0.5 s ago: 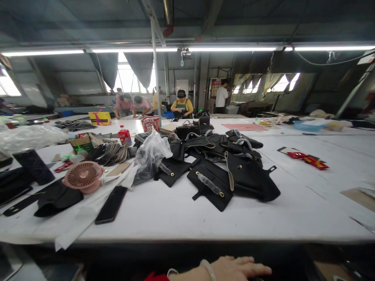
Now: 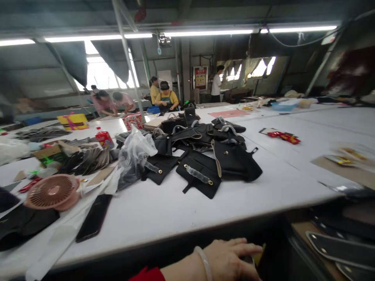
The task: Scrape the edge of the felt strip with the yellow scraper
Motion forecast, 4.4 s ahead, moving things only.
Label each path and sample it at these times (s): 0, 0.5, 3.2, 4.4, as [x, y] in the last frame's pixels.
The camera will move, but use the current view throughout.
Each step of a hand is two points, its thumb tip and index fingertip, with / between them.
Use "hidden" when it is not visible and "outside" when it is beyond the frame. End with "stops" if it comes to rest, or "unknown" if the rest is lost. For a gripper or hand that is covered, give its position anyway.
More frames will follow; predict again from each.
yellow scraper: hidden [275, 271] [267, 273] outside
black bag with white-edged felt strip: hidden outside [214, 274] [216, 277]
left hand: outside outside outside outside/[277, 268]

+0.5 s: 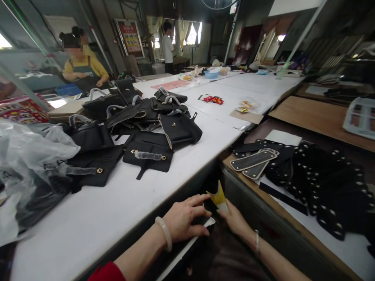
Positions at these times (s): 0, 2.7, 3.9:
yellow scraper: [220, 200] [216, 203] [223, 235]
black bag with white-edged felt strip: [182, 254] [180, 236] [183, 235]
left hand: [211, 241]/[213, 219] [224, 210]/[218, 223] [212, 225]/[221, 198]
right hand: [220, 210]/[219, 205] [209, 212]/[210, 218] [224, 228]/[229, 238]

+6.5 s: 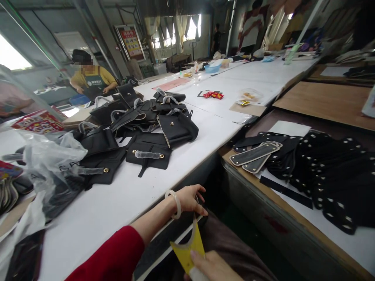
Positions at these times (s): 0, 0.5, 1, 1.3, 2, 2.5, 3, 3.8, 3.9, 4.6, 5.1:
yellow scraper: [192, 255] [218, 206] [216, 208] [217, 210] [198, 192] [206, 190] [216, 188] [203, 191] [202, 191] [204, 196] [206, 200]
black bag with white-edged felt strip: [164, 251] [172, 241] [170, 234] [176, 229] [179, 234] [176, 234] [174, 237] [175, 231] [175, 232] [177, 234] [178, 234]
left hand: [207, 219]/[206, 193] [206, 222]/[202, 186] [191, 192]/[200, 194] [192, 192]/[202, 196] [193, 198]/[200, 200] [193, 200]/[197, 206] [192, 200]/[195, 202] [190, 198]/[194, 189] [190, 199]/[195, 192] [190, 199]/[193, 202] [192, 199]/[196, 201]
right hand: [191, 249]/outside [209, 208]/[206, 208] [205, 207]/[202, 202] [205, 207]/[205, 200] [192, 193]/[191, 204] unknown

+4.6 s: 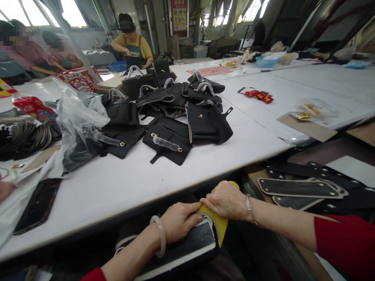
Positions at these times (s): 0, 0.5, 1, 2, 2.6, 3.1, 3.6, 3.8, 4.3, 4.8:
yellow scraper: [219, 219] [219, 225] [220, 229] [230, 260] [216, 210] [217, 205] [185, 217] [170, 223] [169, 221] [166, 225]
black bag with white-edged felt strip: [176, 251] [177, 253] [175, 255] [174, 248] [174, 248] [186, 244] [157, 256] [160, 247] [157, 251] [154, 253]
left hand: [202, 217]/[204, 220] [204, 219]/[207, 220] [205, 221]/[210, 220] [204, 218]/[207, 214] [202, 220]/[206, 224] [200, 224]/[200, 212] [104, 264]/[126, 242] [106, 262]/[127, 239] [112, 259]/[127, 237] [114, 261]/[125, 239]
right hand: [202, 200]/[214, 205] [203, 201]/[214, 208] [205, 204]/[217, 213] [218, 225]/[227, 247] [204, 211]/[202, 210] [207, 210]/[205, 207] unknown

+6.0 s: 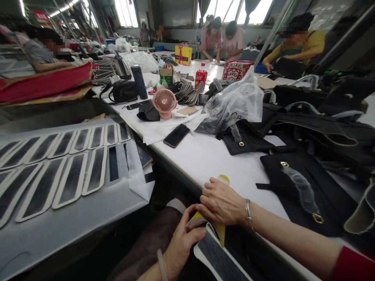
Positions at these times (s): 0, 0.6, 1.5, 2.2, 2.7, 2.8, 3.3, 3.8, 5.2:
yellow scraper: [214, 219] [213, 222] [214, 233] [220, 247] [246, 246] [237, 221] [217, 222] [213, 227] [213, 224]
black bag with white-edged felt strip: [229, 267] [235, 276] outside outside outside outside outside outside outside
left hand: [205, 230]/[201, 208] [207, 228]/[204, 210] [207, 232]/[207, 219] [204, 217]/[215, 223] [209, 227]/[215, 224] [209, 227]/[215, 223] [207, 225]/[212, 223] [213, 226]/[213, 228] [205, 252]/[189, 260]
right hand: [196, 207]/[207, 208] [195, 208]/[206, 208] [198, 211]/[209, 218] [206, 220]/[215, 232] [228, 216]/[233, 237] [232, 217]/[230, 228] [210, 228]/[210, 223] [212, 230]/[207, 223] [218, 232]/[208, 219]

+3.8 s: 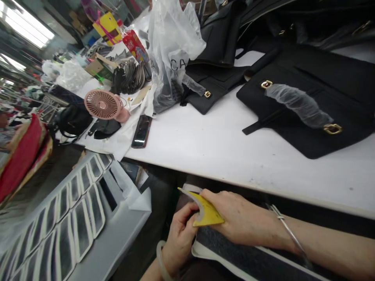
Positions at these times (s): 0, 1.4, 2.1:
left hand: [203, 216]/[208, 212] [201, 250]/[192, 262] [189, 224]/[195, 206]

